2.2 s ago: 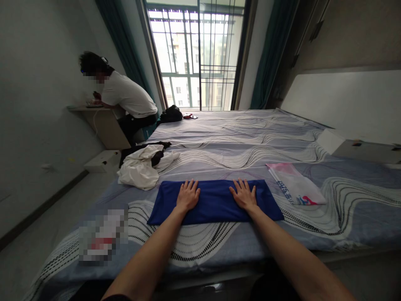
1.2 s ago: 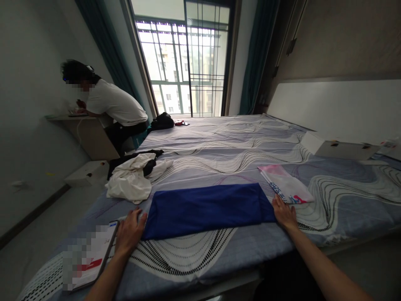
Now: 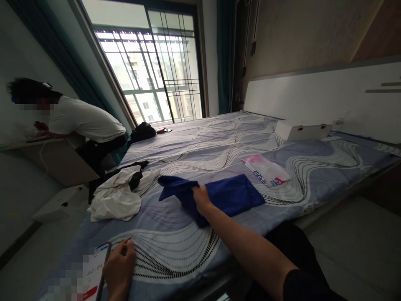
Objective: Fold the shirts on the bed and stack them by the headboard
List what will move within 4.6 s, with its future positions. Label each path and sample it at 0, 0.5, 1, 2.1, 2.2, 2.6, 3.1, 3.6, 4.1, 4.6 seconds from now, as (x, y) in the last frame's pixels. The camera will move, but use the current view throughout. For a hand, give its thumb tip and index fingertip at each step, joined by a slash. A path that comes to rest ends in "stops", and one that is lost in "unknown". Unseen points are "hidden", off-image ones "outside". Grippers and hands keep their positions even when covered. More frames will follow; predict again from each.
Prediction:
blue shirt: (217, 200) (228, 195) (230, 194) (211, 215) (212, 216) (211, 215) (213, 214) (211, 214) (212, 214) (216, 214)
left hand: (130, 240)/(130, 241) (178, 224)/(173, 220) (210, 211)/(206, 196) (183, 244)/(197, 225) (182, 245)/(197, 225) (182, 244)/(197, 225) (183, 243)/(195, 221) (187, 242)/(194, 219) (185, 245)/(199, 225) (186, 244)/(200, 225)

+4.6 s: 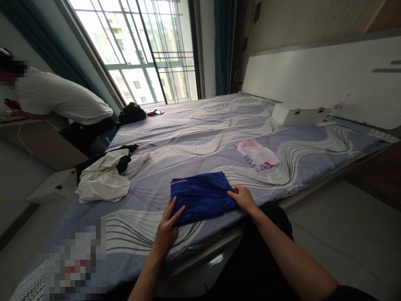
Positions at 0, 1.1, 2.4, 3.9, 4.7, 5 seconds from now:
blue shirt: (202, 196) (203, 196) (199, 199) (211, 200) (245, 194) (267, 147)
left hand: (171, 223)/(185, 207) (194, 189)/(194, 179) (175, 211)/(173, 211) (189, 201)/(191, 202) (229, 200)/(222, 181) (263, 162)/(246, 150)
right hand: (228, 191)/(234, 195) (193, 195)/(190, 182) (217, 181)/(226, 176) (232, 192)/(235, 201) (250, 169)/(249, 162) (265, 128)/(263, 123)

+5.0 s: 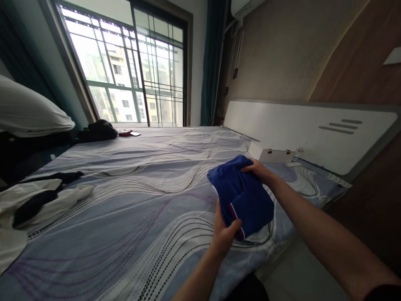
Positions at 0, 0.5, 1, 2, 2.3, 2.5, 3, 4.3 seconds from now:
blue shirt: (242, 196) (229, 192) (235, 193) (237, 198) stops
white T-shirt with dark print: (11, 226) (11, 226) (11, 226) (11, 226) (11, 226) (11, 226) (11, 226) (123, 265)
left hand: (237, 222)/(219, 197) (237, 218)/(228, 202) (238, 225)/(234, 208) (174, 251)/(180, 233) (90, 276)/(94, 253) (93, 283)/(103, 255) outside (28, 296)/(40, 278)
right hand: (240, 171)/(239, 165) (232, 182)/(236, 176) (216, 191)/(217, 180) (218, 190)/(223, 184) (158, 242)/(162, 223) (129, 270)/(135, 242) (129, 270)/(133, 242) (142, 259)/(144, 258)

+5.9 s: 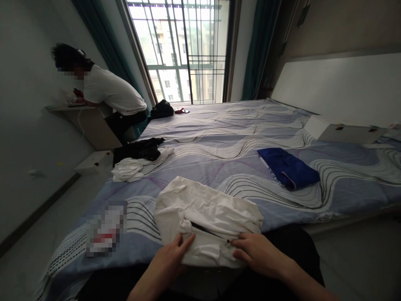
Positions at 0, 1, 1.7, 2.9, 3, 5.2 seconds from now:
white T-shirt with dark print: (207, 224) (237, 234) (216, 235) (208, 221) (208, 220) (207, 184)
left hand: (178, 265)/(195, 235) (187, 192)/(190, 187) (186, 215)/(184, 219) (150, 194)/(150, 198) (150, 193)/(148, 197) (184, 140)/(181, 141)
right hand: (235, 250)/(234, 252) (301, 249)/(304, 255) (200, 198)/(199, 198) (267, 174)/(265, 178) (270, 174)/(268, 178) (223, 139)/(225, 139)

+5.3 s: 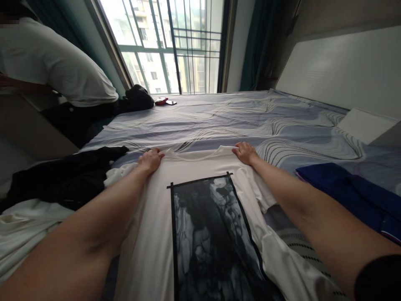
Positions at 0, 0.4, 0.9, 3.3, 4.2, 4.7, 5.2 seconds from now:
white T-shirt with dark print: (210, 236) (211, 247) (211, 255) (221, 274) (212, 258) stops
left hand: (164, 153)/(159, 152) (141, 197)/(133, 185) outside unknown
right hand: (234, 148)/(237, 146) (263, 178)/(264, 168) outside unknown

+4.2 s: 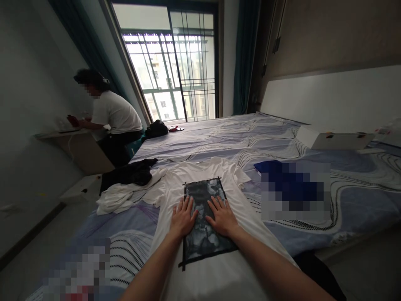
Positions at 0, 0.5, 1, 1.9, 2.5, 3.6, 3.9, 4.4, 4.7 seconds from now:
white T-shirt with dark print: (206, 224) (206, 224) (206, 224) (205, 197) (205, 191) (202, 191) (203, 187) (201, 197) (201, 197)
left hand: (196, 211)/(192, 199) (178, 186)/(176, 180) (176, 171)/(174, 168) (181, 160)/(181, 161) (214, 171)/(215, 165) (240, 187)/(240, 178) (226, 165)/(227, 167) (227, 173)/(222, 172) (232, 175)/(225, 174)
right hand: (206, 218)/(208, 202) (208, 185)/(213, 176) (208, 165)/(212, 160) (216, 158)/(215, 158) (215, 158)/(218, 154) (249, 172)/(252, 171) (228, 152)/(226, 156) (227, 166)/(225, 159) (229, 166)/(228, 160)

